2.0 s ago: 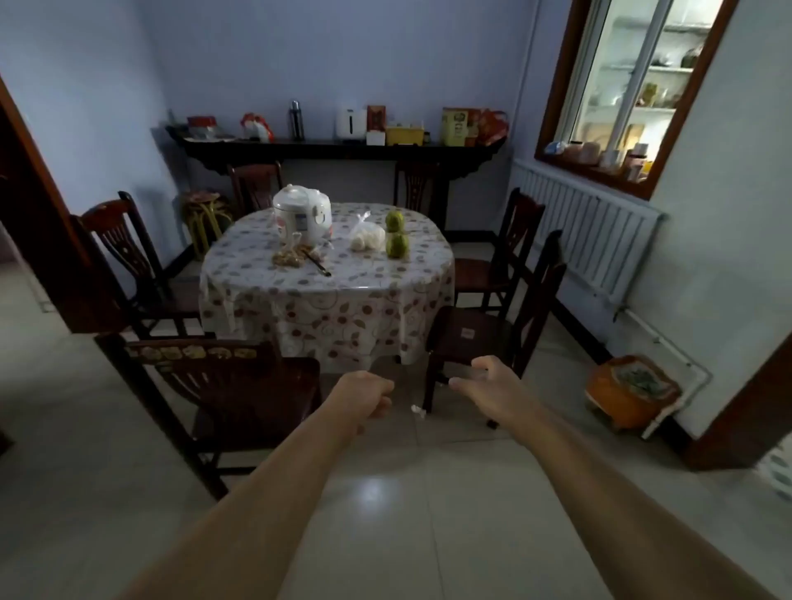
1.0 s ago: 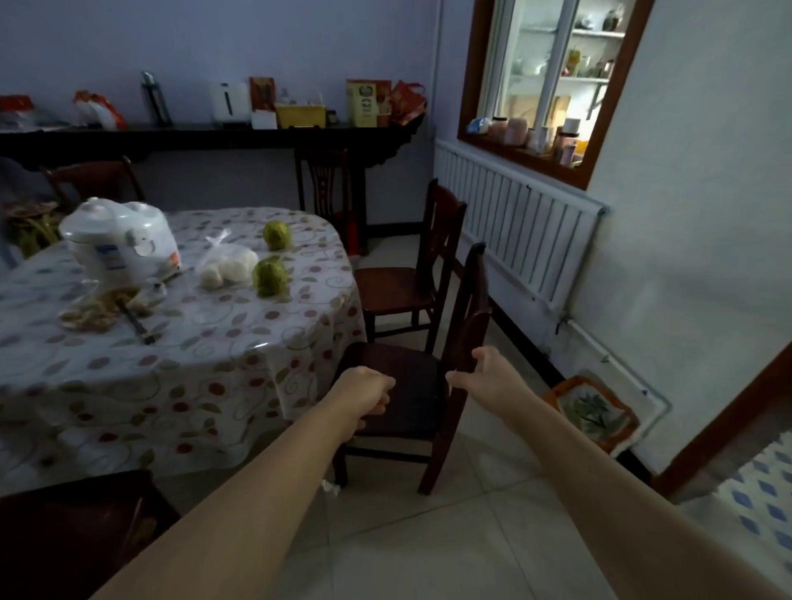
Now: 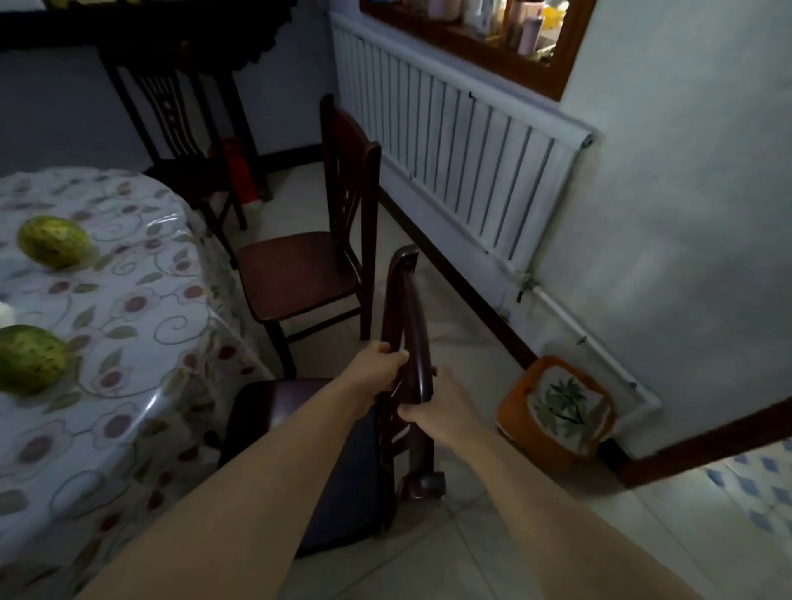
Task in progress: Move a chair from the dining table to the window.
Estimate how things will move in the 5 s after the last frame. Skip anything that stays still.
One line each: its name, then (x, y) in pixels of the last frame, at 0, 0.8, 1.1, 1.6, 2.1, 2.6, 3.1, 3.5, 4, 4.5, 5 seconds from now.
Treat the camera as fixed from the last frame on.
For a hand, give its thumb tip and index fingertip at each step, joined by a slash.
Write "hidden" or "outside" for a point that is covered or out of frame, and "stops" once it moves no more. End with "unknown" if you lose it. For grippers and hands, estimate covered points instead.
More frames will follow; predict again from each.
dark wooden chair with sticker: (366, 443) (375, 398) (409, 356) (466, 310) (498, 304) (528, 303) (519, 307) (520, 307) (513, 291) (515, 266) (515, 266)
left hand: (406, 348)/(394, 345) (404, 259)/(395, 277) (438, 208)/(430, 227) (513, 163)/(503, 180) (557, 148)/(543, 168) (594, 153)/(583, 175) (584, 161)/(571, 179) (589, 157)/(575, 178) (547, 149)/(530, 170) (416, 122)/(407, 140) (336, 126)/(337, 142)
right hand: (397, 411)/(418, 377) (385, 321)/(383, 299) (437, 267)/(426, 239) (523, 209)/(506, 183) (563, 188)/(555, 189) (594, 178)/(599, 172) (589, 179)/(595, 181) (593, 181)/(598, 181) (558, 170)/(575, 152) (436, 148)/(449, 130) (366, 137)/(379, 122)

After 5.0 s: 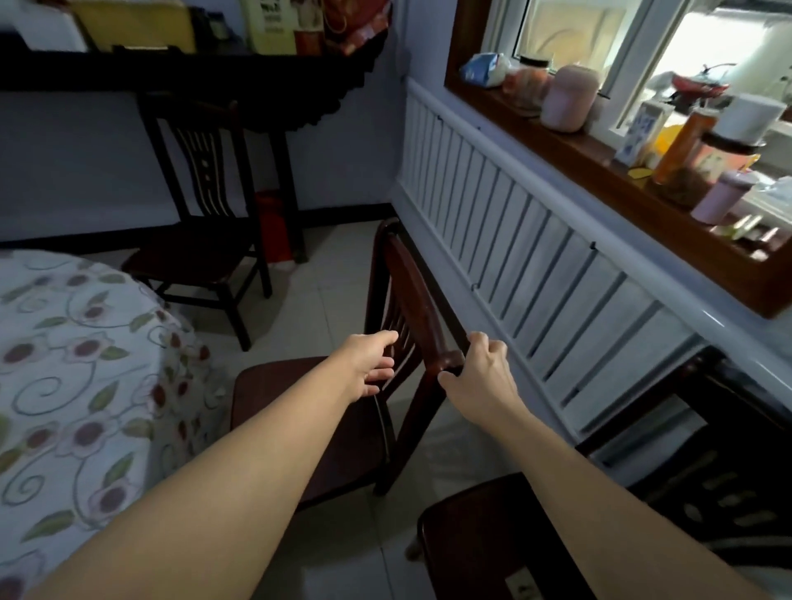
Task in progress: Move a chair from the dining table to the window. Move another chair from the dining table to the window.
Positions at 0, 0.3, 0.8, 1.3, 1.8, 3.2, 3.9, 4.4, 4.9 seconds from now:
dark red wooden chair: (365, 408) (365, 408) (378, 391) (392, 388) (475, 380) (522, 396) (515, 389) (508, 376) (508, 376)
left hand: (395, 335)/(390, 345) (404, 294)/(396, 306) (434, 280)/(414, 300) (438, 276)/(431, 280) (551, 266)/(539, 277) (624, 283)/(603, 293) (620, 275)/(596, 288) (548, 252)/(525, 260) (340, 202)/(335, 210)
right hand: (444, 369)/(468, 333) (426, 319)/(449, 293) (417, 318)/(418, 316) (430, 307)/(428, 304) (544, 300)/(538, 287) (617, 305)/(623, 310) (613, 309)/(636, 295) (544, 287)/(566, 273) (362, 235)/(385, 221)

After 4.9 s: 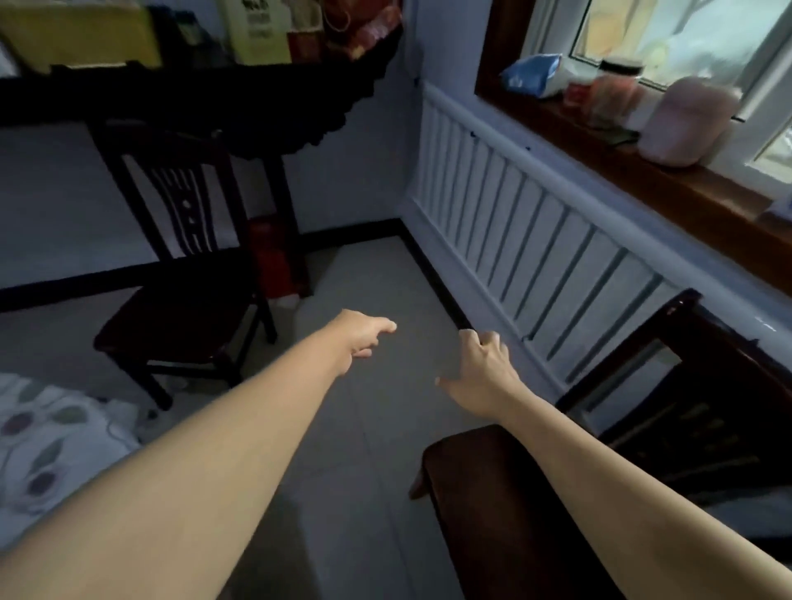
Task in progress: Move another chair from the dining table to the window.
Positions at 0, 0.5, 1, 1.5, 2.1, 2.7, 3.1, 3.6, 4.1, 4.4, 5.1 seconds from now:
dark red wooden chair: (192, 278) (192, 278) (192, 278) (192, 278) (206, 261) (195, 268) (193, 270) (256, 255) (352, 283) (400, 304) (463, 336)
left hand: (397, 322)/(383, 323) (180, 273)/(178, 279) (166, 175)/(164, 184) (139, 134)/(134, 150) (145, 121)/(147, 148) (128, 130)/(131, 140) (119, 130)/(119, 136) (191, 112)/(188, 116) (312, 131)/(308, 133) (390, 151)/(385, 153) (516, 190)/(506, 201)
right hand: (435, 374)/(462, 339) (240, 304)/(265, 266) (206, 192)/(220, 167) (166, 150)/(177, 126) (168, 151)/(180, 138) (155, 154)/(163, 148) (148, 157)/(146, 154) (216, 144)/(211, 136) (328, 162)/(322, 157) (403, 185)/(398, 180) (524, 232)/(523, 227)

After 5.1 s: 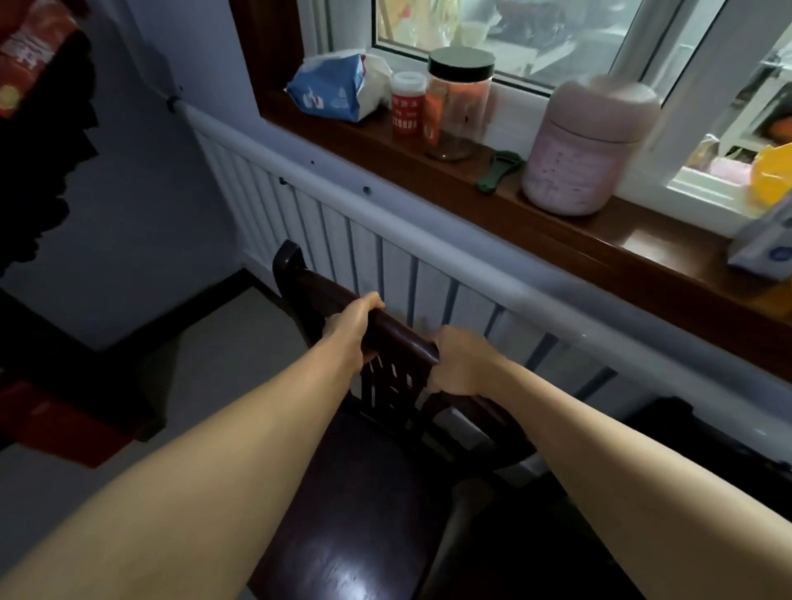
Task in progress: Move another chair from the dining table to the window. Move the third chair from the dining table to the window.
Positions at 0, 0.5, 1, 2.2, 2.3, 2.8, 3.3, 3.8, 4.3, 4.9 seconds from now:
dark red wooden chair: (386, 439) (411, 420) (425, 436) (410, 438) (404, 424) (404, 424) (404, 424) hidden hidden hidden
left hand: (386, 305)/(377, 313) (434, 271)/(425, 285) (458, 270)/(439, 289) (439, 293)/(416, 304) (425, 298)/(401, 301) (228, 365)/(212, 361) outside outside unknown
right hand: (428, 383)/(423, 368) (458, 317)/(474, 319) (474, 323)/(490, 321) (461, 346)/(477, 309) (444, 349)/(459, 310) (261, 411)/(265, 345) outside outside unknown

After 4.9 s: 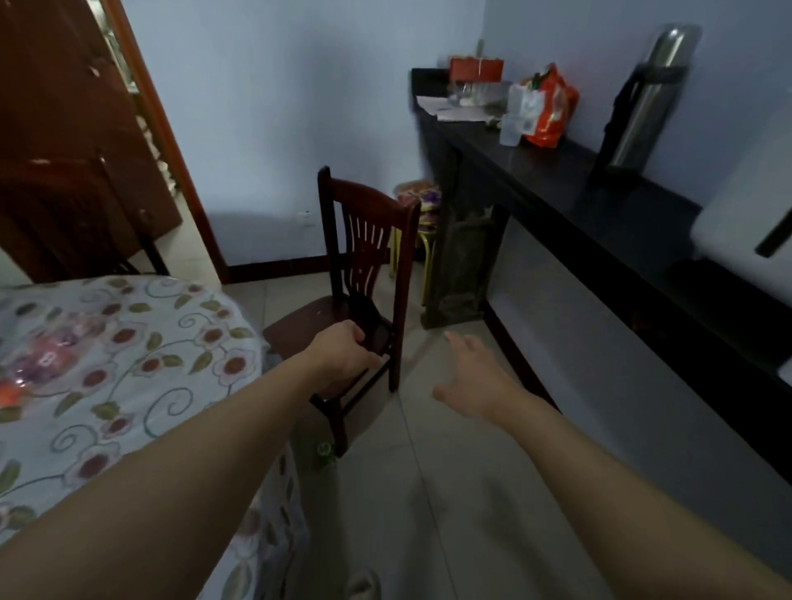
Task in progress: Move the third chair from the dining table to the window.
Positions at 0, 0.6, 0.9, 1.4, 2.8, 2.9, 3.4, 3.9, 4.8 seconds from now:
dark red wooden chair: (349, 315) (349, 315) (349, 315) (358, 296) (394, 302) (408, 299) (493, 337) (558, 427) outside
left hand: (383, 359)/(362, 336) (364, 233)/(354, 223) (358, 213)/(342, 194) (359, 200)/(357, 179) (391, 204)/(397, 201) (403, 205)/(411, 203) (505, 235)/(513, 237) (600, 321)/(611, 322) outside
right hand: (425, 386)/(444, 329) (378, 242)/(391, 211) (370, 215)/(377, 189) (377, 209)/(378, 194) (411, 223)/(405, 217) (424, 224)/(417, 218) (513, 269)/(514, 258) (619, 374)/(613, 355) outside

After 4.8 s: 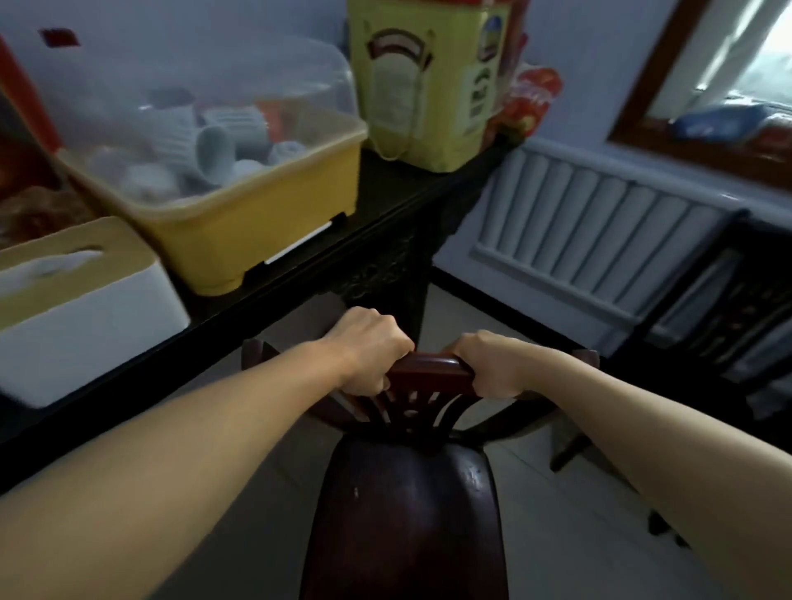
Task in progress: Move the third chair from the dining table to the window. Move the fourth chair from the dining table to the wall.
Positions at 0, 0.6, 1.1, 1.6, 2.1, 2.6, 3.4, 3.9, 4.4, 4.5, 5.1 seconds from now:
dark red wooden chair: (412, 448) (512, 386) (549, 331) (560, 307) (564, 301) (563, 307) (566, 300) (569, 310) stops
left hand: (393, 380)/(396, 361) (538, 278)/(546, 265) (588, 231)/(596, 224) (599, 204)/(605, 205) (611, 193)/(614, 192) (617, 195)/(621, 191) (617, 190)/(632, 174) (589, 198)/(589, 179) (548, 223)/(538, 206) (534, 226)/(520, 210) (486, 322)/(447, 313)
right hand: (471, 377)/(442, 381) (615, 302)/(603, 292) (653, 246)/(643, 238) (647, 221)/(631, 217) (649, 210)/(635, 209) (655, 206)/(641, 208) (645, 205)/(655, 186) (625, 203)/(628, 189) (571, 229)/(566, 214) (557, 232)/(549, 218) (495, 299)/(459, 278)

